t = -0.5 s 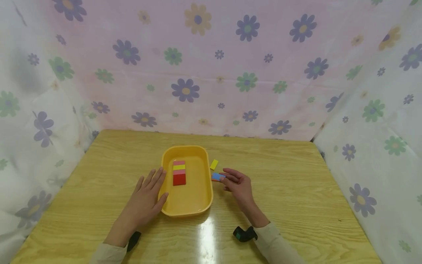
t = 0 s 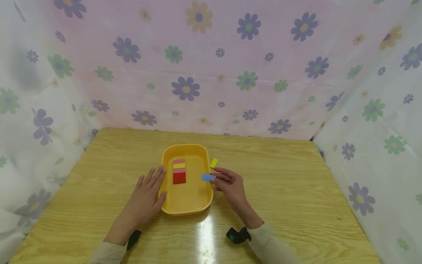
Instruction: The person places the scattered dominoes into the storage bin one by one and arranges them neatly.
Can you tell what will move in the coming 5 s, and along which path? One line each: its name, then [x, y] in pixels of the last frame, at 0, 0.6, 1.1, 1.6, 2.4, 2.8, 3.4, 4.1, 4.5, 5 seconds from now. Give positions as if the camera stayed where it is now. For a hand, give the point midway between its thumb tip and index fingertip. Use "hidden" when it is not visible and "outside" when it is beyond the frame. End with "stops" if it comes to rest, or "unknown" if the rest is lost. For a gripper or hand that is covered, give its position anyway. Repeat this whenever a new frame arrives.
blue domino: [208, 177] [194, 175] [181, 171] [181, 186] [181, 187] [180, 187] stops
right hand: [209, 174] [193, 172] [179, 165] [179, 177] [181, 180] [181, 177] [182, 175] [204, 153] [213, 169] [216, 178]

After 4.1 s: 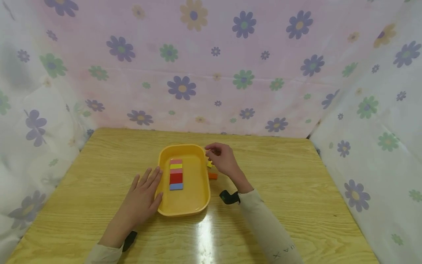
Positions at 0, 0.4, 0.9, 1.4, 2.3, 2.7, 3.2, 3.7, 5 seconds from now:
orange domino: [212, 176] [212, 176] [212, 176] [212, 176] [212, 176] [214, 177] [217, 177] [220, 179] [204, 184]
right hand: [201, 152] [211, 168] [213, 177] [210, 177] [207, 177] [209, 178] [212, 179] [216, 181] [205, 175]

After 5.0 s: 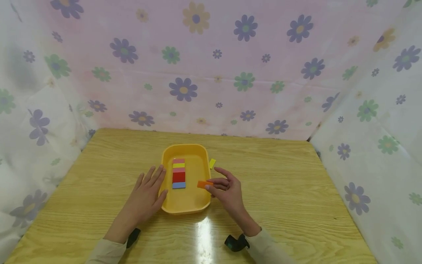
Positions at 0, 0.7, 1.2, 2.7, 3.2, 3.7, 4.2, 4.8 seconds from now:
orange domino: [205, 185] [190, 175] [184, 177] [184, 186] [184, 186] [180, 188] stops
right hand: [206, 176] [191, 169] [182, 170] [186, 178] [186, 178] [188, 175] [212, 162] [209, 162]

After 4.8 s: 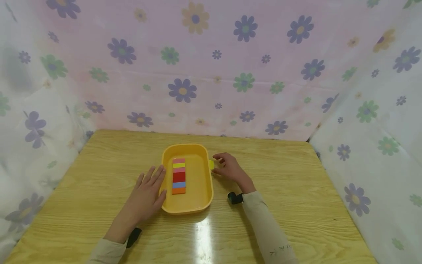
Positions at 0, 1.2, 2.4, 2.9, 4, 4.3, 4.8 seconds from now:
yellow domino: [212, 164] [221, 168] [225, 167] [223, 170] [215, 182] [212, 188] [206, 192]
right hand: [209, 164] [215, 168] [222, 170] [219, 173] [215, 183] [212, 187] [206, 188]

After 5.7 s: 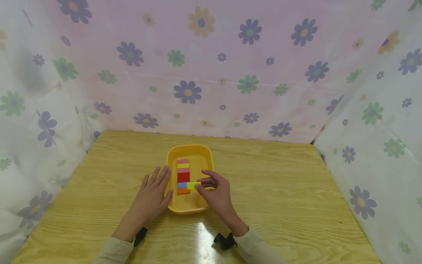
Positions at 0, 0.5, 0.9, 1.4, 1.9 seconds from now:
yellow domino: [194, 186] [186, 196] [182, 199] stops
right hand: [193, 179] [186, 183] [185, 185] stops

